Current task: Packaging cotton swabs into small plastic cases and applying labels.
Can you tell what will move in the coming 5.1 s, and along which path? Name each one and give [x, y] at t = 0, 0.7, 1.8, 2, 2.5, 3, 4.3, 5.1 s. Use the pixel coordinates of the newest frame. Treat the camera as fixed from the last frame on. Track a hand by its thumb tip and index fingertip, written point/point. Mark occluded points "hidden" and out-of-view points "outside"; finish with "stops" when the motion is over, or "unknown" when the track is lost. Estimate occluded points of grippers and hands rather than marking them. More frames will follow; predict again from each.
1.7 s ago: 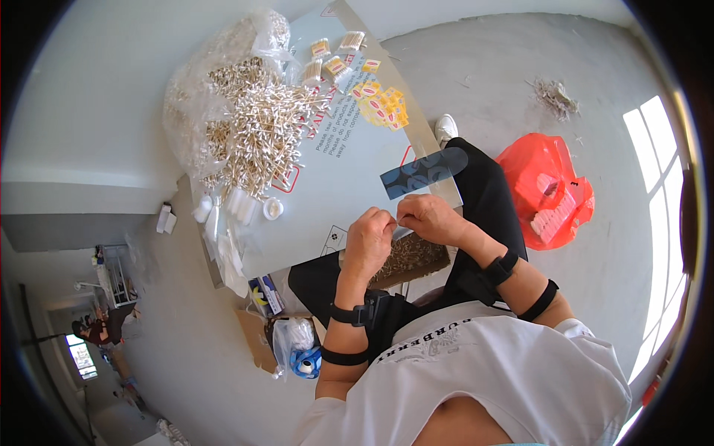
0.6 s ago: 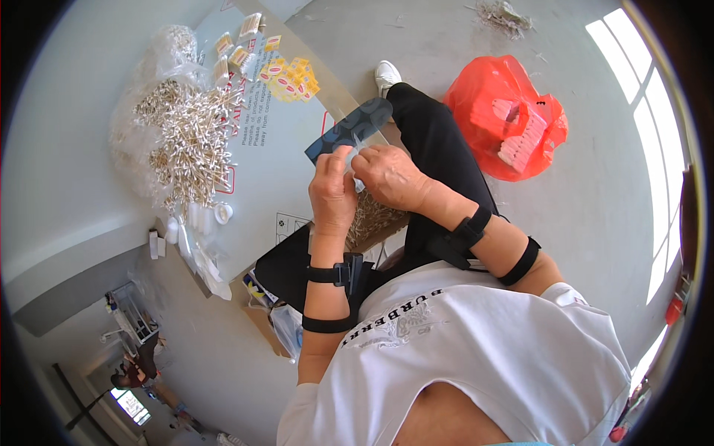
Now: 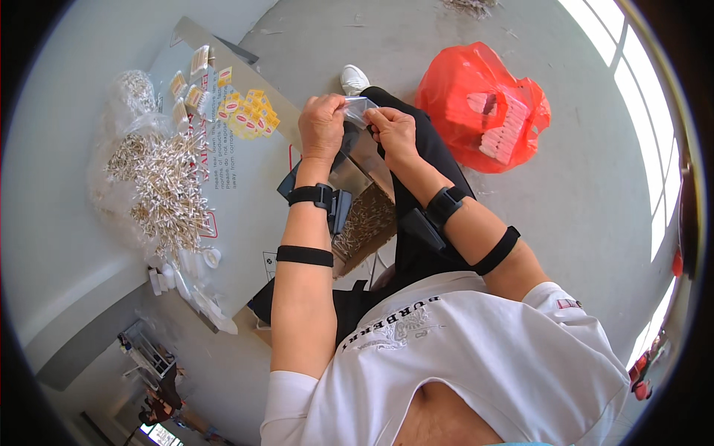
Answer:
small clear plastic bag: [357, 109] [348, 112] [342, 137] stops
left hand: [342, 109]/[343, 103] [325, 128]/[331, 117] [245, 213]/[225, 207] [239, 217]/[213, 213] [198, 195]/[173, 209] [200, 193]/[184, 195] [266, 217]/[254, 215] [242, 208]/[227, 204]
right hand: [365, 111]/[360, 118] [350, 133]/[351, 136] [323, 185]/[332, 176] [246, 199]/[238, 185] [178, 184]/[162, 151] [194, 196]/[184, 189] [286, 207]/[281, 201] [253, 185]/[247, 183]

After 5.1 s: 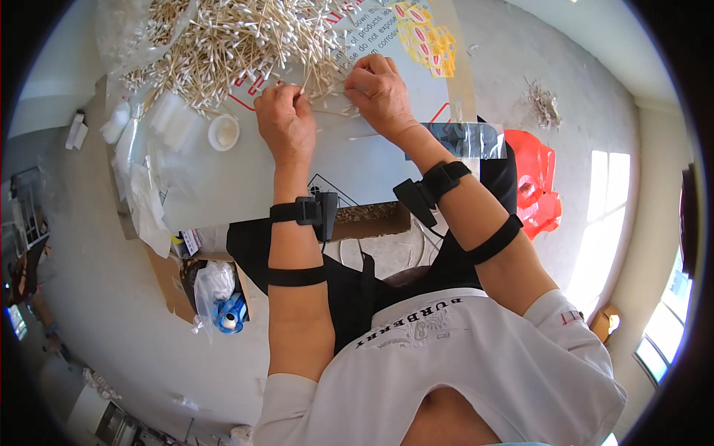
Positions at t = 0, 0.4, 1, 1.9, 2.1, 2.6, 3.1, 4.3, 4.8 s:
left hand: [303, 104]/[293, 86] [311, 147]/[309, 124] [320, 119]/[321, 103] [313, 91]/[303, 93] [324, 85]/[315, 95] [305, 97]/[298, 96] [295, 128]/[291, 127] [406, 200]/[407, 191] [378, 155]/[376, 151]
right hand: [350, 95]/[349, 86] [382, 158]/[385, 127] [369, 145]/[384, 100] [368, 141]/[381, 104] [367, 142]/[379, 105] [396, 118]/[411, 95] [438, 51]/[441, 50] [343, 72]/[355, 78] [335, 68]/[345, 71]

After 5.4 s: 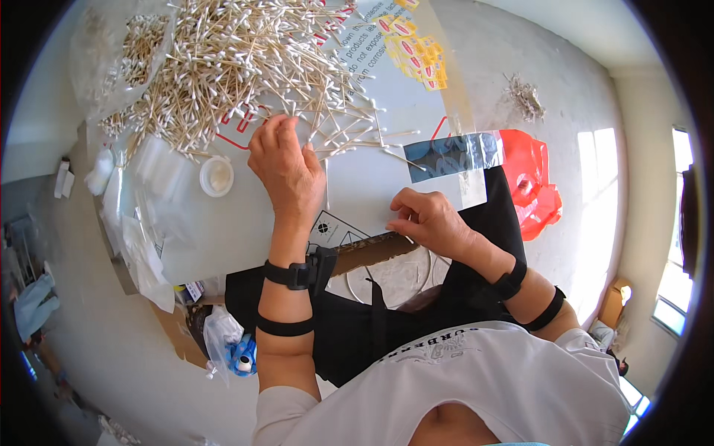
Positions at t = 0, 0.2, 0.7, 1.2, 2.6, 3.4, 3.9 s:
left hand: [305, 148]/[294, 118] [307, 149]/[294, 120] [300, 149]/[282, 119] [296, 149]/[285, 127] [373, 192]/[370, 183] [361, 164]/[361, 151] [357, 165]/[355, 154]
right hand: [393, 215]/[400, 206] [362, 136]/[365, 130] [338, 111]/[347, 112] [409, 205]/[418, 197] [392, 152]/[394, 137] [370, 141]/[375, 121] [366, 99]/[374, 95]

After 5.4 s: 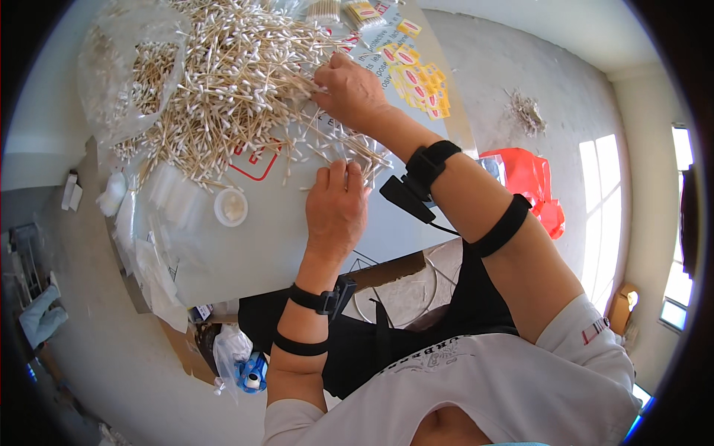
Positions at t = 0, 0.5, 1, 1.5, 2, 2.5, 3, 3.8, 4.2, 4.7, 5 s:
left hand: [362, 193]/[356, 166] [362, 194]/[354, 166] [361, 191]/[353, 164] [356, 189]/[351, 172] [351, 188]/[347, 174] [351, 185]/[347, 173] [343, 177]/[338, 166] [344, 178]/[339, 164] [337, 177]/[335, 169] [341, 177]/[338, 166] [335, 179]/[334, 165]
right hand: [314, 94]/[319, 81] [314, 108]/[324, 69] [322, 83]/[332, 78] [365, 114]/[369, 107] [329, 101]/[331, 96] [318, 76]/[322, 79] [381, 163]/[384, 166] [303, 71]/[311, 74] [338, 97]/[335, 98] [280, 55]/[290, 58] [269, 73]/[280, 72]

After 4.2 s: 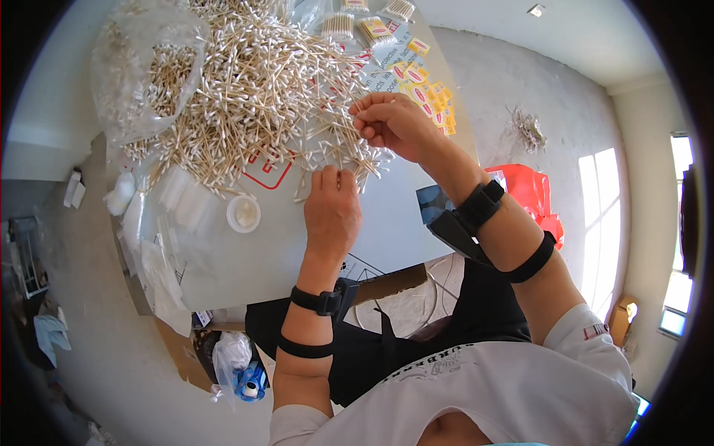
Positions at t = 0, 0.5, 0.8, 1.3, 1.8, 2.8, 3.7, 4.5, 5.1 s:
left hand: [348, 189]/[346, 182] [352, 189]/[349, 179] [346, 191]/[345, 177] [351, 188]/[347, 180] [342, 186]/[345, 180] [311, 164]/[324, 166] [296, 166]/[309, 166] [297, 164]/[306, 167] [317, 168]/[327, 172]
right hand: [352, 112]/[349, 113] [296, 67]/[306, 71] [285, 85]/[295, 84] [331, 100]/[340, 104] [403, 289]/[411, 281] [342, 176]/[351, 173] [360, 148]/[363, 129] [277, 106]/[266, 109] [276, 132]/[276, 131]

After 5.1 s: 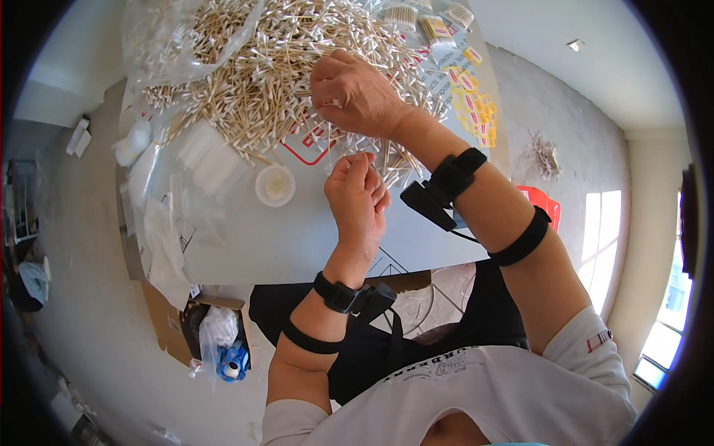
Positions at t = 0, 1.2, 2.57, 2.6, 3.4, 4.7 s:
small bundle of cotton swabs: hidden hidden [378, 182] [378, 182] [378, 182] [420, 206]
left hand: [363, 151]/[373, 157] [346, 151]/[355, 157] [421, 283]/[419, 283] [417, 281]/[415, 283] [397, 259]/[391, 254] [390, 210]/[398, 198]
right hand: [326, 105]/[326, 104] [387, 121]/[389, 119] [326, 133]/[323, 134] [324, 130]/[323, 131] [436, 261]/[435, 257] [421, 192]/[420, 194]

